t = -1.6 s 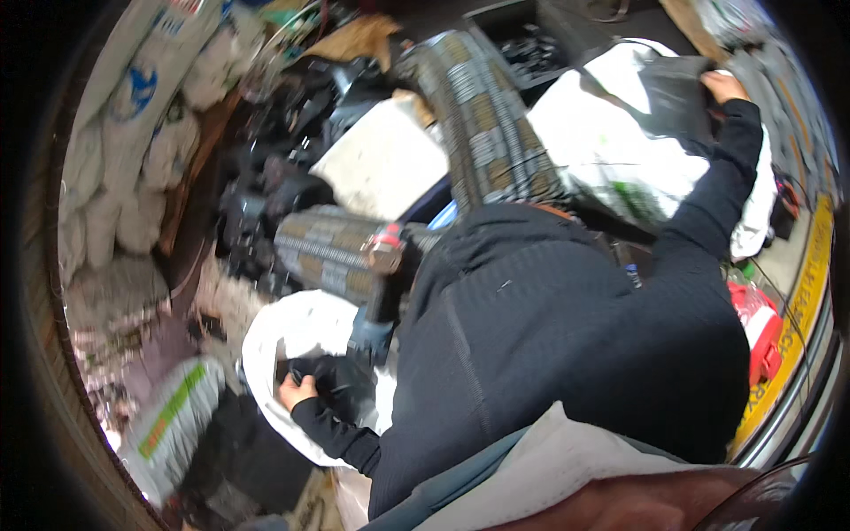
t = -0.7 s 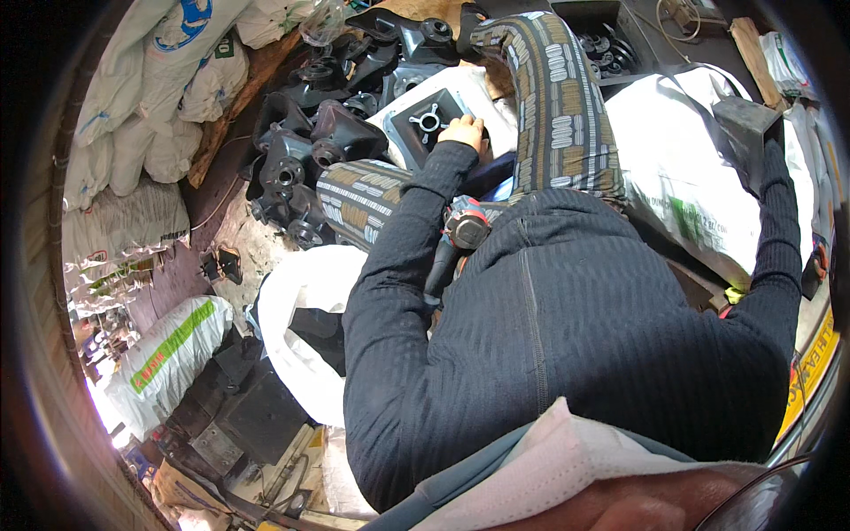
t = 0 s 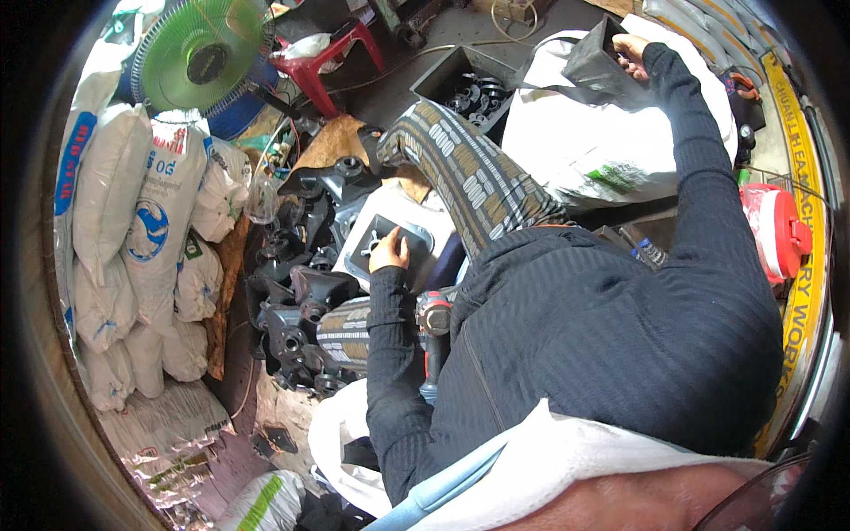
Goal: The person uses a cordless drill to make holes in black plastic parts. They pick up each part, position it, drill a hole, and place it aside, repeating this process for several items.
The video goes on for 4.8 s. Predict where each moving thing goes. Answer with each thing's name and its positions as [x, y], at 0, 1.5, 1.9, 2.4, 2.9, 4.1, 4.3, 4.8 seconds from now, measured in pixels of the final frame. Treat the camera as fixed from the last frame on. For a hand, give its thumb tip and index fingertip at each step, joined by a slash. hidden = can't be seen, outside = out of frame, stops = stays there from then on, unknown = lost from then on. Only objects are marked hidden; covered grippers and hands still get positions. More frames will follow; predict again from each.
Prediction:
blue and red cordless drill: [433, 319] [433, 319] [433, 319] [433, 319] [433, 319] [433, 319] [437, 319] [370, 303]
round black flange with holes: hidden hidden hidden hidden [352, 254] [369, 249] stops
handful of silver screws: hidden hidden hidden hidden hidden hidden [413, 220] [405, 238]
grey crate of flanges: [467, 93] [467, 93] [474, 102] [469, 106] [436, 86] stops
left hand: [405, 239]/[398, 228] [429, 162]/[420, 139] [357, 255]/[349, 245] [367, 307]/[359, 300] [360, 288]/[366, 287] [398, 328]/[382, 316] [451, 345]/[414, 327] [402, 316]/[380, 292]
right hand: [610, 44]/[616, 52] [404, 140]/[395, 147] [483, 70]/[485, 73] [479, 67]/[487, 66] [372, 243]/[356, 244] [377, 214]/[376, 222] [397, 214]/[383, 223] [385, 226]/[373, 234]

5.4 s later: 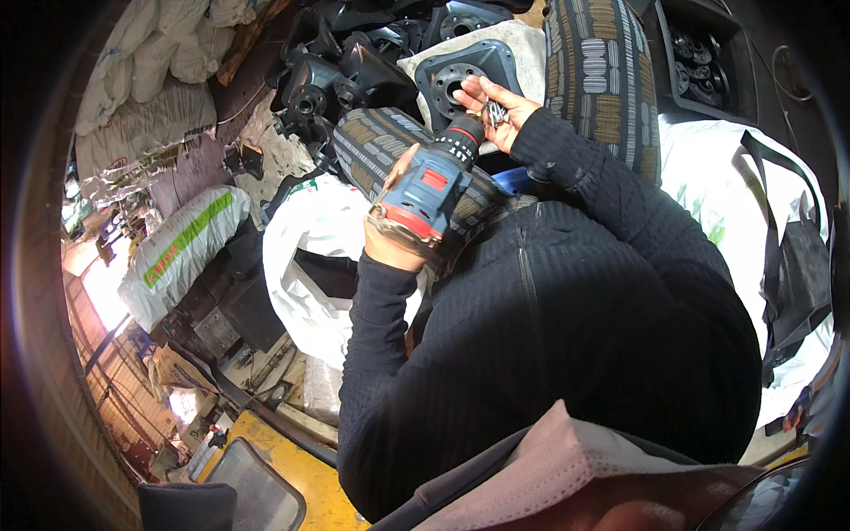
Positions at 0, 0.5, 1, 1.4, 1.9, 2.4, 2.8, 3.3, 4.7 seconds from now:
blue and red cordless drill: [428, 186] [364, 151] [366, 119] [364, 105] [367, 96] [377, 99] [386, 111] [400, 149] [404, 210]
handful of silver screws: [495, 114] hidden hidden hidden hidden hidden hidden [515, 114] hidden
left hand: [446, 205]/[431, 161] [395, 174]/[387, 145] [382, 151]/[369, 122] [379, 141]/[367, 101] [387, 131]/[377, 106] [375, 129]/[377, 94] [383, 146]/[380, 124] [423, 185]/[409, 146] [419, 243]/[415, 214]
right hand: [484, 82]/[468, 84] [509, 75]/[503, 86] [469, 85]/[479, 98] [464, 78]/[472, 89] [464, 79]/[474, 90] [474, 91]/[490, 100] [477, 97]/[498, 107] [512, 75]/[482, 87] [502, 160]/[485, 158]

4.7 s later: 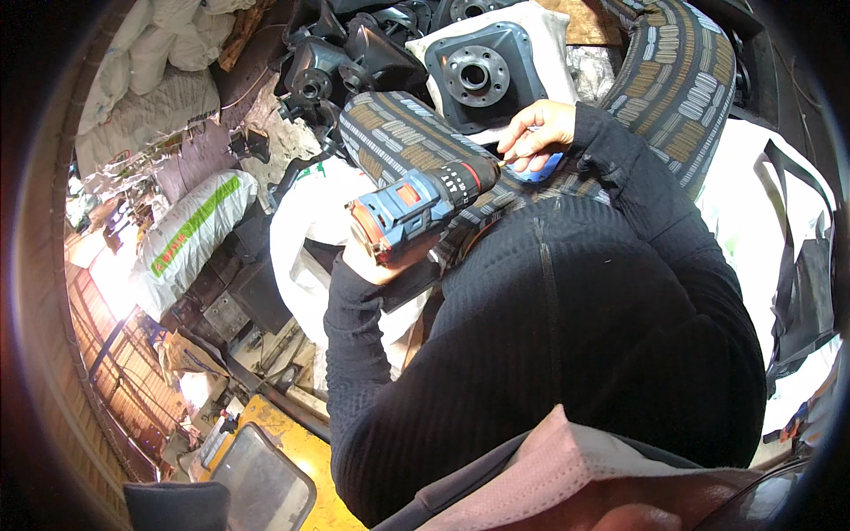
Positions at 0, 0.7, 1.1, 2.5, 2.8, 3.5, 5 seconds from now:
blue and red cordless drill: [414, 207] [415, 135] [422, 116] [451, 139] [438, 124] [424, 155] [388, 155]
left hand: [430, 237]/[426, 207] [436, 168]/[418, 124] [422, 154]/[407, 117] [455, 158]/[452, 108] [448, 158]/[435, 107] [450, 189]/[443, 154] [417, 185]/[401, 146]
right hand: [517, 150]/[498, 146] [495, 81]/[502, 86] [490, 85]/[500, 93] [488, 90]/[498, 103] [496, 75]/[500, 85] [510, 83]/[481, 71] [510, 71]/[507, 73]

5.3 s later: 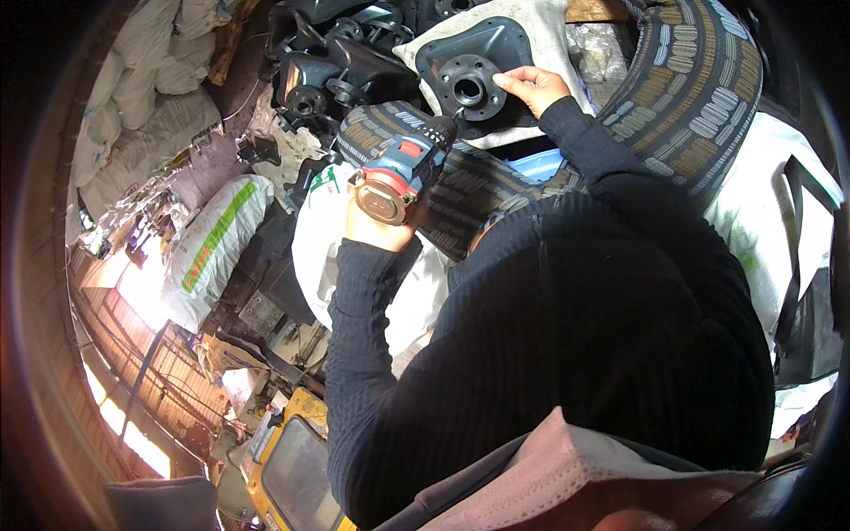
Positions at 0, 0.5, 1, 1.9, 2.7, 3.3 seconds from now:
black square plastic horn: [474, 76] [474, 67] [483, 75] [483, 75] [478, 61] [483, 53]
blue and red cordless drill: [401, 173] [417, 178] [399, 178] [439, 201] [406, 122] [413, 131]
left hand: [421, 206]/[394, 161] [433, 196]/[416, 149] [426, 200]/[416, 172] [473, 220]/[462, 190] [427, 156]/[416, 116] [407, 150]/[418, 124]
right hand: [496, 82]/[499, 83] [493, 87]/[501, 97] [515, 65]/[507, 64] [511, 83]/[490, 68] [487, 89]/[495, 86] [489, 97]/[504, 101]

